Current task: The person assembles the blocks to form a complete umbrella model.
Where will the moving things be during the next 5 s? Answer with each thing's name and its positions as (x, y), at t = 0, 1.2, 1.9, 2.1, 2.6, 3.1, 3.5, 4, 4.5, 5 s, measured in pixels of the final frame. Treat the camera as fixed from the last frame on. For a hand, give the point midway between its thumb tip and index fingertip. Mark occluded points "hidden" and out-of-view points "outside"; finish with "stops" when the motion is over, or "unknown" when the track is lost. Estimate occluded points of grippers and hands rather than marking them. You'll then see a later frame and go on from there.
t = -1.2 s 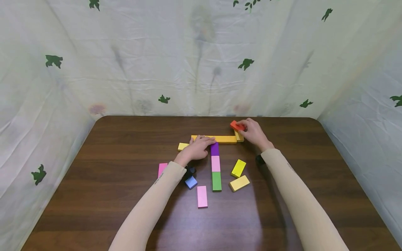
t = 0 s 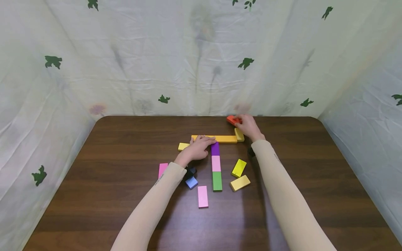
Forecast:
right hand: (229, 121) (229, 123) (231, 123) (231, 123) (232, 122) (234, 127) (233, 136) (231, 150) (231, 160) (232, 163)

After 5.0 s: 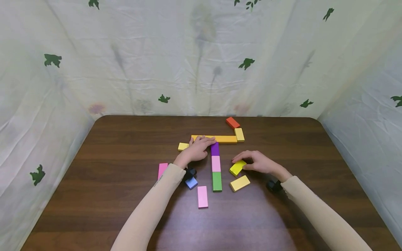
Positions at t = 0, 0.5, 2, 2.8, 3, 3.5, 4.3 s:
bright yellow block: (238, 167) (237, 164) (226, 130) (222, 128) (222, 127) (222, 128) (219, 123)
right hand: (232, 164) (231, 162) (222, 130) (219, 127) (218, 127) (220, 128) (221, 124)

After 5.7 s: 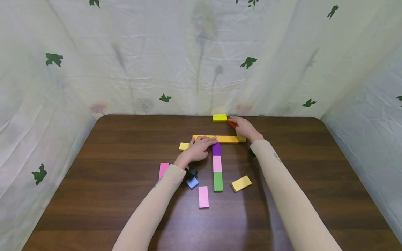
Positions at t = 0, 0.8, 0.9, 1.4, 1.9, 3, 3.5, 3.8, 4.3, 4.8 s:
right hand: (227, 122) (223, 122) (223, 122) (226, 122) (232, 122) (229, 126) (223, 132) (220, 136) (215, 141) unknown

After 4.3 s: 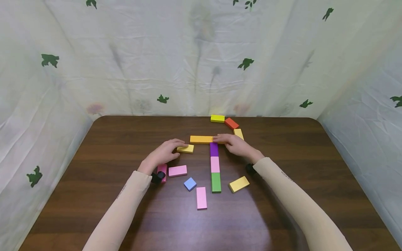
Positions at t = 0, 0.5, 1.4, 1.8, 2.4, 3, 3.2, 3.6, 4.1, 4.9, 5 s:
pale yellow block: (185, 149) (184, 150) (183, 147) (185, 140) (190, 131) (193, 128) (194, 128) (194, 128) (196, 127) (202, 121) (203, 120)
left hand: (178, 150) (178, 150) (176, 148) (178, 140) (183, 132) (186, 129) (187, 128) (185, 128) (187, 129) (194, 125) (195, 125)

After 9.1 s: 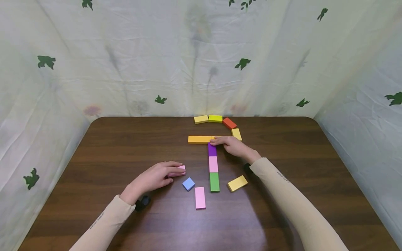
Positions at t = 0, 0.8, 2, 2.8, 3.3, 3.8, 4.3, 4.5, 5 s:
light pink block: (177, 171) (178, 169) (180, 137) (186, 129) (187, 126) stops
left hand: (173, 174) (174, 172) (176, 137) (181, 129) (184, 126) stops

